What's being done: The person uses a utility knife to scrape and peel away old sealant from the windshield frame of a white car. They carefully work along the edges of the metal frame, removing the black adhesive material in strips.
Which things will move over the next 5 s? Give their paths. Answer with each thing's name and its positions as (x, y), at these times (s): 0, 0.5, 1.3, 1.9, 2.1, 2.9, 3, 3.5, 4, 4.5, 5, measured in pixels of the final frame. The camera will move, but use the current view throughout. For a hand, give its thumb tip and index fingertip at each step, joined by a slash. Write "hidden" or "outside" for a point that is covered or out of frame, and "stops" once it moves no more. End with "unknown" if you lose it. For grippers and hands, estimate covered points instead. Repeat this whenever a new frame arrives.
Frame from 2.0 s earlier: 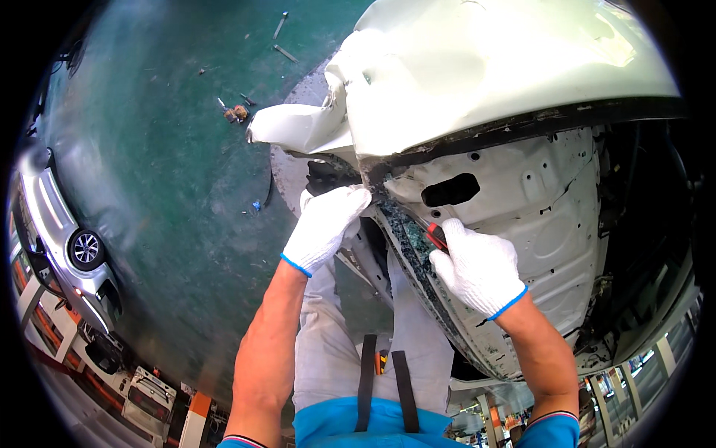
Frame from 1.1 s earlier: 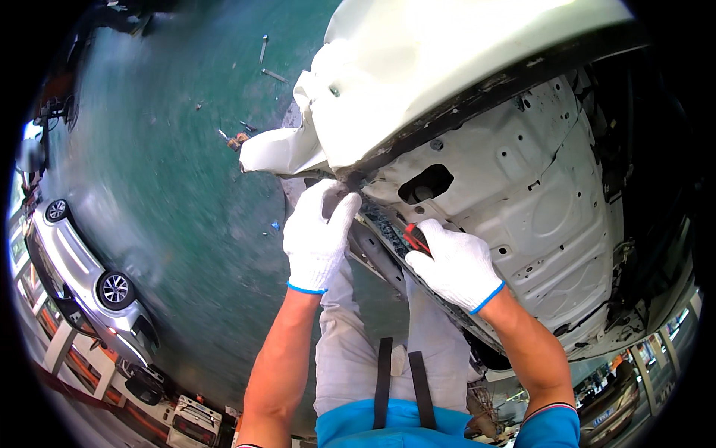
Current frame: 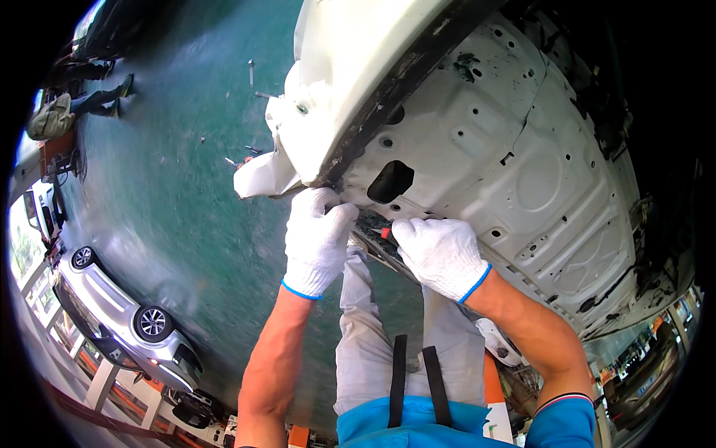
red and black utility knife: (388, 234) (390, 244) (399, 218) (387, 209) (386, 208) (382, 212) (382, 214) (401, 222) (385, 203) (382, 198) (393, 199)
left hand: (346, 222)/(350, 213) (345, 236)/(341, 210) (333, 206)/(344, 227) (344, 220)/(352, 240) (343, 221)/(351, 236) (334, 216)/(342, 232) (333, 216)/(340, 233) (341, 220)/(356, 232) (358, 225)/(377, 232) (358, 225)/(369, 241) (350, 223)/(364, 240)
right hand: (403, 242)/(408, 236) (407, 252)/(413, 244) (411, 238)/(419, 216) (405, 221)/(414, 204) (404, 220)/(414, 205) (400, 214)/(412, 210) (401, 218)/(411, 211) (418, 236)/(427, 223) (409, 208)/(409, 196) (403, 193)/(406, 187) (417, 201)/(421, 191)

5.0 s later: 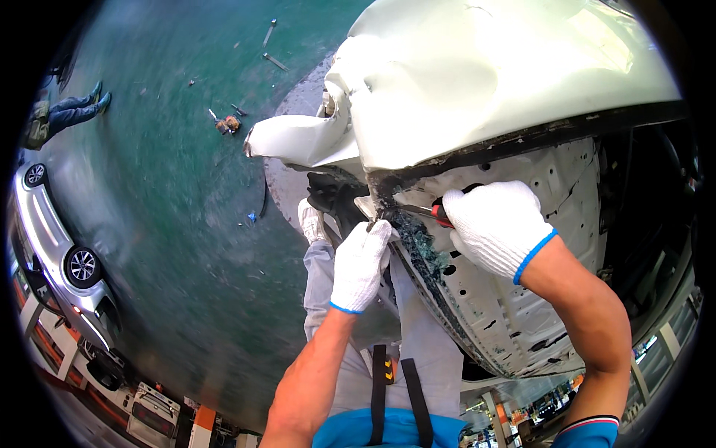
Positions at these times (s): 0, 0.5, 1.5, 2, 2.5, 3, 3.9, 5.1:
red and black utility knife: (440, 213) (432, 215) (456, 255) (530, 224) (551, 214) (547, 212) (523, 197) (375, 268)
left hand: (382, 222)/(388, 244) (377, 222)/(384, 241) (371, 215)/(378, 233) (419, 241)/(417, 221) (446, 230)/(425, 242) (430, 228)/(411, 233) (388, 209)/(386, 219) (444, 207)/(443, 188)
right hand: (464, 223)/(470, 215) (457, 223)/(461, 219) (470, 266)/(477, 255) (507, 242)/(526, 230) (531, 221)/(540, 218) (527, 218)/(535, 216) (503, 210)/(519, 195) (363, 273)/(378, 266)

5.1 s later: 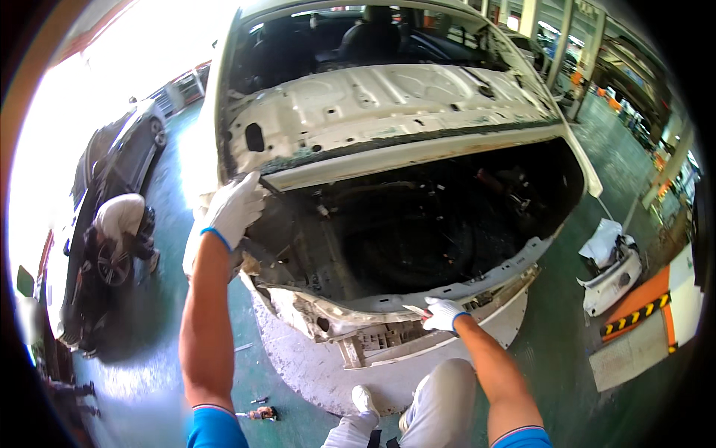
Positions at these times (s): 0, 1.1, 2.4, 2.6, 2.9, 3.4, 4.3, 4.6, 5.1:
red and black utility knife: (425, 314) (440, 404) (398, 443) (391, 446) (377, 446) (425, 444) outside outside outside
long black rubber strip: hidden hidden (346, 429) (345, 437) (338, 436) outside outside outside outside
left hand: (251, 174)/(258, 183) outside (357, 431)/(357, 436) (356, 439)/(359, 446) (363, 437)/(365, 441) (337, 419)/(343, 406) (354, 436)/(349, 435) (353, 434)/(352, 431) (334, 416)/(338, 415)
right hand: (425, 327)/(427, 312) (435, 413)/(436, 407) outside/(394, 447) outside/(387, 446) outside/(377, 444) outside/(417, 447) outside outside outside

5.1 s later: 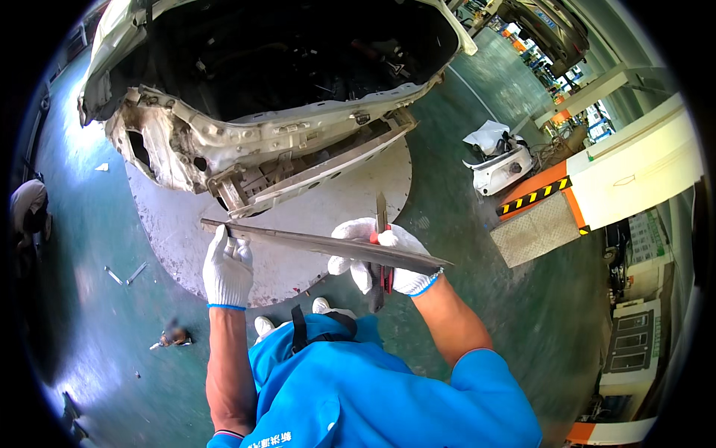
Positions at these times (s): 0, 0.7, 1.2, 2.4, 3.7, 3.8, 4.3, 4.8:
red and black utility knife: (381, 246) (350, 227) (345, 227) (345, 211) (336, 227) (337, 221) (347, 214) (351, 225)
long black rubber strip: (330, 245) (323, 235) (322, 240) (304, 237) (264, 250) (272, 253) (299, 234) (303, 245)
left hand: (219, 228)/(225, 229) (243, 230)/(250, 231) (338, 298)/(312, 252) (304, 248)/(302, 239) (228, 201)/(246, 198) (249, 212)/(263, 209) (300, 251)/(290, 221) (299, 263)/(295, 227)
right hand: (388, 236)/(337, 234) (340, 235)/(326, 229) (327, 221)/(326, 212) (316, 233)/(318, 214) (316, 245)/(318, 234) (311, 240)/(313, 228) (312, 235)/(319, 210) (311, 249)/(320, 229)

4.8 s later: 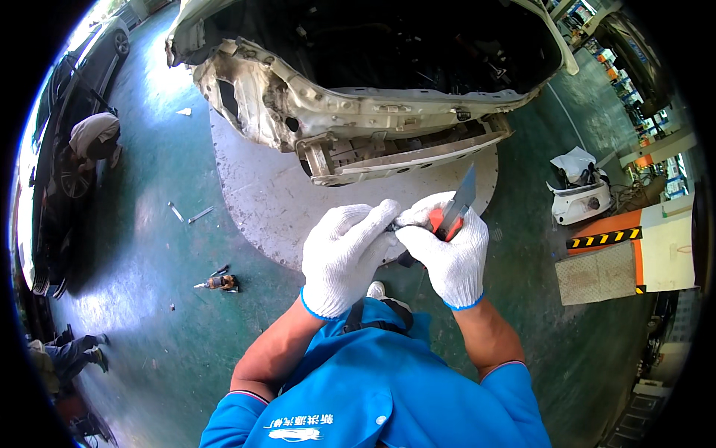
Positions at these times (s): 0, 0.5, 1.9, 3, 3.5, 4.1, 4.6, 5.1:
red and black utility knife: (447, 220) (443, 218) (434, 241) (441, 254) (447, 245) (436, 322) (455, 330) (476, 261)
long black rubber strip: (395, 227) (397, 235) (377, 249) (393, 259) (391, 242) (337, 234) (342, 228) (351, 210)
left hand: (384, 244)/(392, 207) (384, 245)/(397, 212) (372, 258)/(370, 235) (386, 268)/(391, 244) (371, 258)/(356, 231) (335, 221)/(354, 210) (340, 223)/(360, 204) (376, 248)/(389, 224)
right hand: (401, 233)/(416, 216) (407, 231)/(416, 211) (406, 249)/(406, 227) (402, 260)/(412, 245) (411, 245)/(424, 232) (405, 328)/(407, 322) (423, 332)/(430, 325) (445, 264)/(449, 252)

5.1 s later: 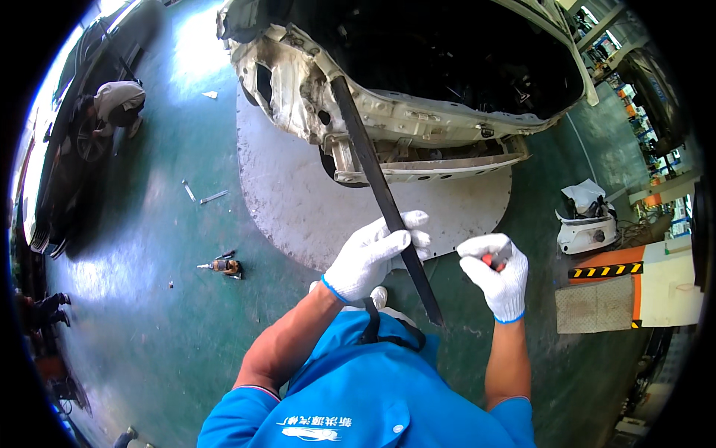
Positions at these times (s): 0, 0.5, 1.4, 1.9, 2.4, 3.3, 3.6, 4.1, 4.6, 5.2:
red and black utility knife: (494, 260) (443, 207) (462, 229) (453, 232) (464, 231) (449, 234) (467, 222) (439, 228) (450, 221) (413, 248)
long black rubber strip: (384, 198) (414, 204) (413, 235) (406, 250) (412, 258) (411, 222) (403, 253) (410, 260) (418, 262) (413, 283)
left hand: (405, 235)/(417, 217) (432, 267)/(443, 253) (415, 240)/(421, 217) (413, 235)/(414, 210) (424, 239)/(423, 213) (419, 238)/(414, 213) (414, 234)/(419, 214) (408, 216)/(409, 212) (416, 227)/(416, 219) (401, 232)/(410, 237)
right hand: (466, 260)/(470, 248) (418, 217)/(422, 201) (426, 229)/(431, 202) (416, 225)/(426, 205) (423, 228)/(431, 203) (415, 227)/(426, 212) (429, 228)/(433, 212) (422, 225)/(422, 212) (426, 225)/(431, 216) (414, 243)/(415, 235)

